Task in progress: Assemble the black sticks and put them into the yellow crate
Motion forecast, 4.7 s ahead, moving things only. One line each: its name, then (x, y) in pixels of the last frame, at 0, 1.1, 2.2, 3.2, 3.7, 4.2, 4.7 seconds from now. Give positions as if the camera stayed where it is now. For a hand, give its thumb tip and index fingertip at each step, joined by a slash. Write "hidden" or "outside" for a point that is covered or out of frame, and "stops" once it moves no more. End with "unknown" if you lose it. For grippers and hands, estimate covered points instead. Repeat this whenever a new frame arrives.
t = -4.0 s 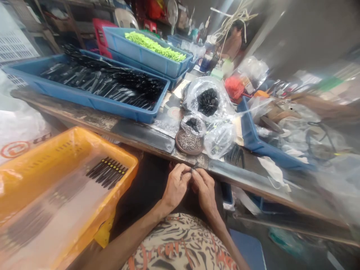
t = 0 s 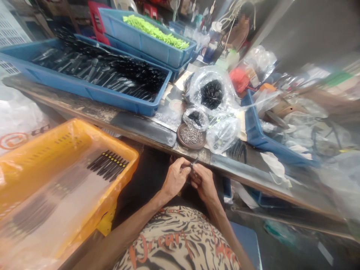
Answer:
black stick with green dot: (191, 169) (189, 169) (189, 169) (192, 165) (195, 167) (199, 169) (205, 171)
left hand: (189, 169)/(191, 168) (190, 169)/(190, 167) (189, 168)/(190, 168) (194, 158)/(194, 159) (198, 161)/(198, 159) (197, 167)/(198, 169) (200, 171)/(200, 169)
right hand: (194, 165)/(196, 173) (193, 164)/(195, 173) (192, 165)/(194, 173) (196, 172)/(190, 180) (191, 177)/(192, 184) (199, 178)/(201, 187) (208, 183)/(209, 189)

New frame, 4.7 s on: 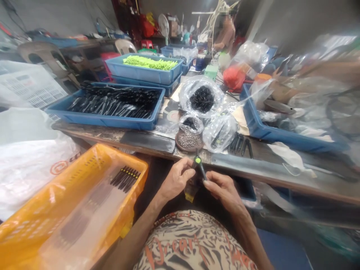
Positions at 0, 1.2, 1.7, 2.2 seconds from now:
black stick with green dot: (201, 170) (143, 172) (105, 185) hidden
left hand: (196, 171)/(197, 169) (136, 161)/(140, 160) (106, 173)/(105, 177) unknown
right hand: (204, 181)/(209, 187) (143, 176)/(154, 181) (130, 180)/(130, 184) (124, 182)/(124, 186)

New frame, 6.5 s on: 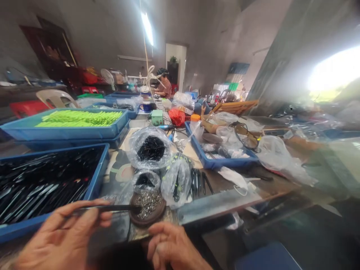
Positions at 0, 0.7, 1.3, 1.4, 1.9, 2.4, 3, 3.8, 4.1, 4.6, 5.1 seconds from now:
black stick: (110, 208) outside outside outside outside outside outside outside outside outside outside
left hand: (96, 208)/(88, 201) outside outside/(182, 261) outside/(179, 260) (163, 268)/(166, 267) outside outside outside outside outside outside
right hand: (158, 249)/(148, 233) (183, 250)/(185, 248) (211, 186)/(209, 185) (212, 187)/(210, 184) (214, 180)/(214, 178) outside outside (159, 195)/(156, 198) (153, 185)/(151, 185) (153, 182)/(152, 182) (150, 178)/(150, 179)

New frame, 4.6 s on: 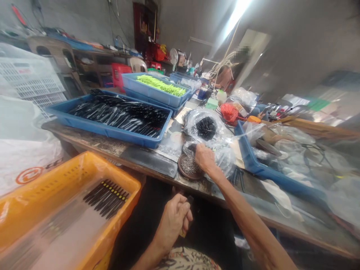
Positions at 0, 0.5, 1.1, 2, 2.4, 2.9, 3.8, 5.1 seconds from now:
black stick: (187, 207) (187, 206) (185, 204) (193, 210) (199, 215) (198, 215) (199, 214) (196, 217)
small black insert: hidden hidden (196, 148) (202, 194) (205, 201) (203, 203) stops
left hand: (191, 199)/(189, 208) (191, 199)/(189, 206) (189, 197)/(187, 205) (196, 199)/(195, 208) (201, 205)/(199, 212) (198, 209)/(199, 214) (203, 209)/(201, 209) (203, 207)/(201, 212)
right hand: (199, 150)/(196, 150) (198, 147)/(196, 148) (199, 149)/(194, 147) (208, 196)/(203, 195) (212, 202)/(207, 204) (209, 201)/(204, 206) (208, 202)/(204, 203) (203, 208)/(202, 202)

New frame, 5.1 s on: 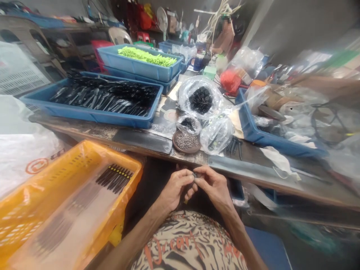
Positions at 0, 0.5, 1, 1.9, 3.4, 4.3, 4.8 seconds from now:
black stick: (189, 186) (190, 186) (190, 192) (182, 188) (186, 179) (188, 180) (187, 183)
black plastic clip piece: hidden hidden hidden hidden (201, 161) (196, 168) (195, 172)
left hand: (195, 177)/(194, 181) (197, 179)/(195, 180) (201, 178)/(194, 181) (192, 173)/(186, 181) (193, 169)/(187, 174) (193, 171)/(188, 177) (193, 175)/(188, 180)
right hand: (196, 178)/(195, 173) (197, 172)/(193, 176) (200, 172)/(198, 177) (206, 104)/(202, 103) (207, 157)/(205, 158) (204, 162)/(201, 164) (202, 166)/(200, 168)

